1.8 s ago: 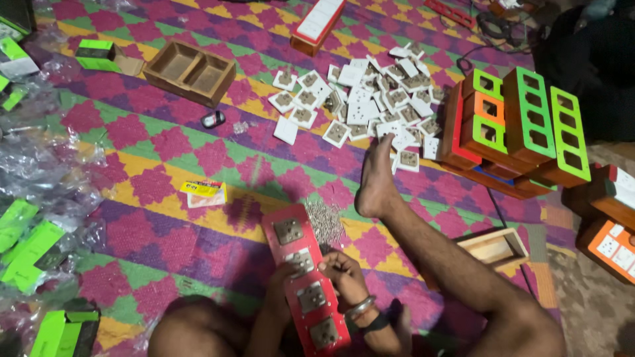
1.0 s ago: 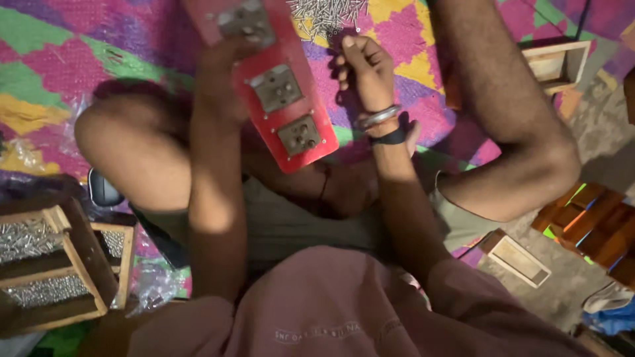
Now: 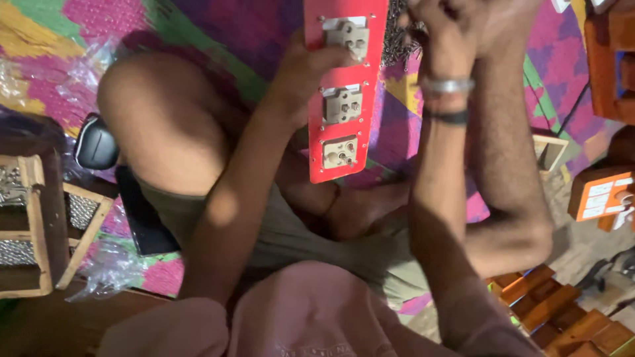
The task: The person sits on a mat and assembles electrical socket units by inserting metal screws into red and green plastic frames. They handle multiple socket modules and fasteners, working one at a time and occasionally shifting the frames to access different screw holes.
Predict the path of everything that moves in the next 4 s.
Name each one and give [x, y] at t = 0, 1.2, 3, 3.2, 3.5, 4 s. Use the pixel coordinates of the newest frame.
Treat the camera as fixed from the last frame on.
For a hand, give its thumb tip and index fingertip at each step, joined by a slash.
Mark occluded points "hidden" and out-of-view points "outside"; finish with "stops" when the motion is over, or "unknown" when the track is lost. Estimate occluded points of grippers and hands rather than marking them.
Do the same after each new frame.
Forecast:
red socket frame with four modules: [344, 71] [344, 75] [327, 53] [327, 54] [330, 58] [335, 62]
left hand: [348, 54]/[355, 32] [360, 65]/[370, 33] [327, 34]/[332, 16] [331, 37]/[336, 19] [333, 41]/[339, 25] [340, 49]/[344, 23]
right hand: outside [387, 24]/[387, 34] outside unknown

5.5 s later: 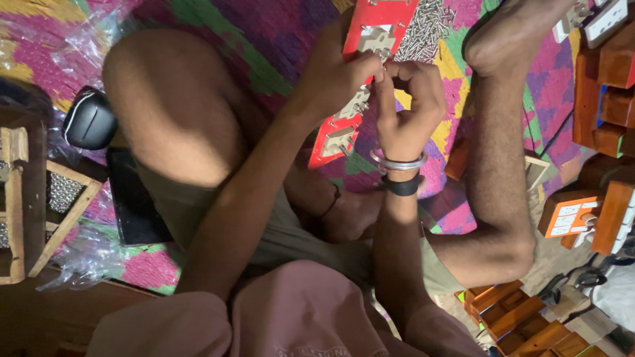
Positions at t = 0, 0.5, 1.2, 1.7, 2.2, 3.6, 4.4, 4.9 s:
red socket frame with four modules: [365, 71] [364, 71] [367, 74] [368, 54] [377, 68] [368, 87] [379, 95] [381, 99]
left hand: [373, 62]/[386, 27] [371, 57]/[377, 40] [372, 60]/[382, 42] [373, 63]/[382, 50] [386, 55]/[391, 38] [385, 22]/[398, 36] [398, 36]/[405, 47] [392, 48]/[404, 52]
right hand: [383, 69]/[390, 71] [369, 90]/[389, 73] [369, 91]/[394, 76] [376, 91]/[394, 83] [393, 100]/[385, 95] [424, 52]/[428, 43] [466, 39]/[469, 23] [461, 38]/[470, 29]

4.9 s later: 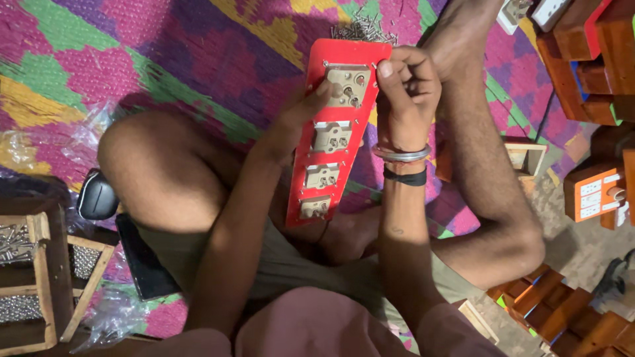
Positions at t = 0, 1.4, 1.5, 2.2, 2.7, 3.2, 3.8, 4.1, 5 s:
red socket frame with four modules: [333, 132] [302, 128] [301, 129] [313, 132] [322, 120] [325, 119] [326, 122] [326, 121] [326, 128]
left hand: [326, 90]/[343, 89] [285, 92]/[309, 76] [288, 92]/[311, 78] [295, 102]/[329, 90] [303, 96]/[333, 83] [308, 96]/[335, 88] [309, 99]/[331, 87] [309, 99]/[327, 88] [308, 104]/[339, 92]
right hand: [384, 66]/[390, 57] [349, 94]/[351, 94] [349, 99]/[353, 90] [352, 97]/[347, 85] [362, 95]/[357, 83] [359, 93]/[356, 90] [359, 96]/[358, 100] [362, 94]/[361, 100] [359, 101]/[354, 91]

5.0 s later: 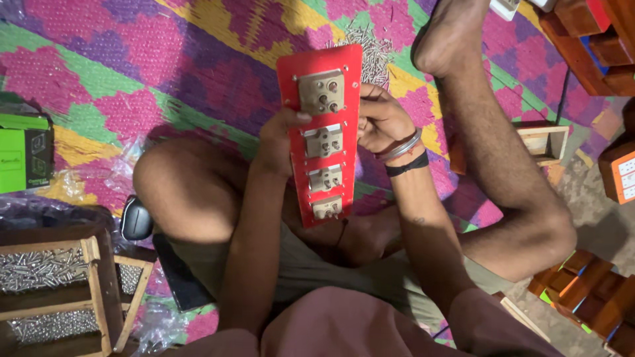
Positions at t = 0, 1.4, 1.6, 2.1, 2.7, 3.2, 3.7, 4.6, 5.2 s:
red socket frame with four modules: [323, 136] [329, 139] [331, 141] [329, 135] [326, 134] [316, 132] [315, 123] [308, 135] [316, 126]
left hand: [302, 116]/[331, 100] [312, 122]/[328, 107] [315, 121]/[333, 113] [314, 116]/[338, 100] [310, 113]/[321, 95] [296, 112]/[313, 82] [290, 102]/[303, 96] [287, 97]/[308, 93] [290, 97]/[309, 85]
right hand: [352, 105]/[346, 97] [362, 111]/[348, 104] [361, 111]/[351, 108] [359, 105]/[353, 107] [360, 109]/[358, 107] [374, 109]/[370, 112] [392, 21]/[391, 17] [374, 32]/[376, 33] [396, 53]/[391, 62]

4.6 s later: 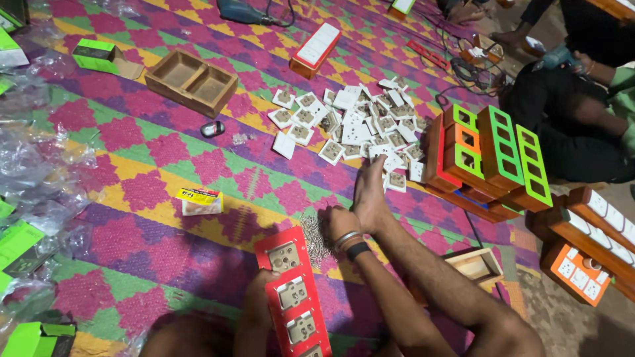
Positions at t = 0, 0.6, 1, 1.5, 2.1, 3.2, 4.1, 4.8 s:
red socket frame with four modules: [293, 296] [297, 286] [293, 285] [299, 285] [304, 284] [299, 285] stops
left hand: [272, 270]/[287, 265] [274, 269]/[287, 258] [275, 271]/[283, 255] [282, 271]/[288, 261] [289, 269]/[302, 260] [290, 273]/[302, 254] [288, 273]/[299, 261] [282, 274]/[286, 257]
right hand: [326, 217]/[327, 217] [341, 225]/[341, 231] [344, 219]/[344, 216] [338, 214]/[342, 216] [309, 232]/[308, 232] [315, 250]/[311, 236] [321, 253]/[318, 243] [341, 219]/[338, 216]

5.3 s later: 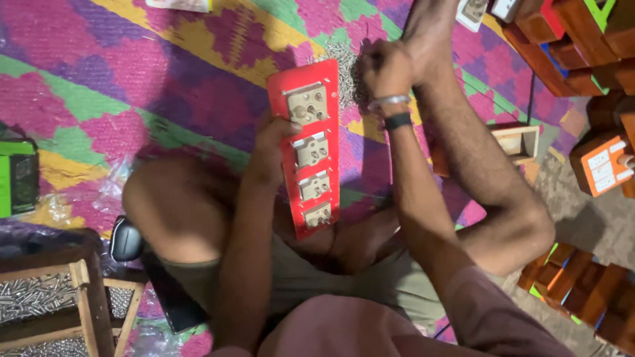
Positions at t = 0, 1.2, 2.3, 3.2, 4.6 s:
left hand: [292, 130]/[301, 106] [301, 133]/[317, 116] [296, 133]/[303, 111] [296, 133]/[307, 113] [296, 127]/[305, 107]
right hand: [366, 53]/[368, 51] [336, 122]/[338, 116] [323, 149]/[339, 120] [327, 148]/[335, 127] [317, 148]/[333, 118]

